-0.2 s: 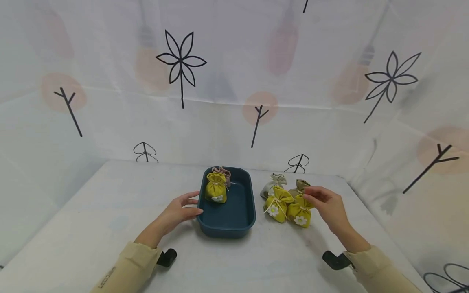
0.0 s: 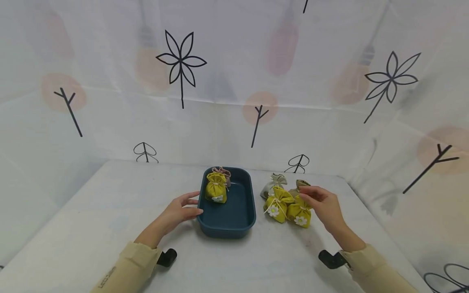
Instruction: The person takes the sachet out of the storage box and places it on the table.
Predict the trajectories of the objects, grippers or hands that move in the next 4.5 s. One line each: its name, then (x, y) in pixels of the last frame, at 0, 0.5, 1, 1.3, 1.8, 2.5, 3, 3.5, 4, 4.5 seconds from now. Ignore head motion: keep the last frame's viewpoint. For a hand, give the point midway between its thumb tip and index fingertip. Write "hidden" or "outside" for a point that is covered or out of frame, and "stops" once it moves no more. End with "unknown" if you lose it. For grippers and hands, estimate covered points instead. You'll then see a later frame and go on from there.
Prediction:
right hand: (308, 193) (293, 191) (277, 188) (268, 184) (253, 179) (239, 172) (228, 171) (225, 177) (221, 178) (223, 173)

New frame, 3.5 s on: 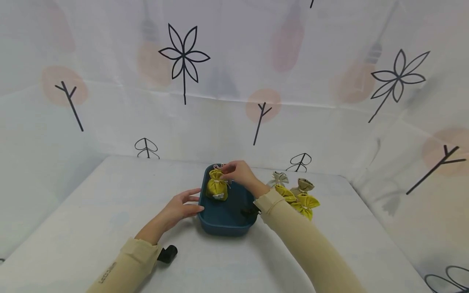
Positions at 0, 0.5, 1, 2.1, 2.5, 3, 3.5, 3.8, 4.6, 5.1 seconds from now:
yellow sachet with white flower: (217, 186) (217, 186) (217, 185) (223, 182) (231, 189) (247, 201) (265, 210) (270, 211) (280, 214) (280, 216)
right hand: (227, 175) (223, 176) (225, 171) (236, 165) (247, 173) (265, 185) (284, 198) (292, 200) (298, 205) (296, 206)

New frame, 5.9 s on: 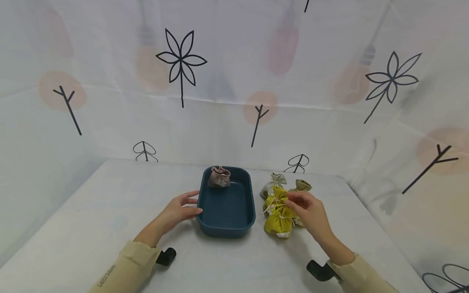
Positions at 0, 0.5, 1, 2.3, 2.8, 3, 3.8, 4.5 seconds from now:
right hand: (293, 199) (282, 195) (272, 195) (250, 177) (244, 169) (240, 166) (230, 170) (228, 172)

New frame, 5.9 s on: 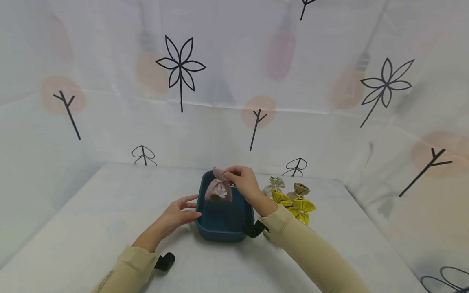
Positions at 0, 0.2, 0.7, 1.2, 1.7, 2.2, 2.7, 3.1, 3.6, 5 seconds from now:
pink drawstring sachet: (219, 187) (221, 188) (227, 191) (238, 198) (254, 212) (268, 224) (280, 231) (292, 233) (300, 234) (304, 232)
right hand: (230, 173) (234, 174) (243, 175) (256, 183) (273, 198) (286, 211) (298, 216) (311, 218) (322, 221) (322, 214)

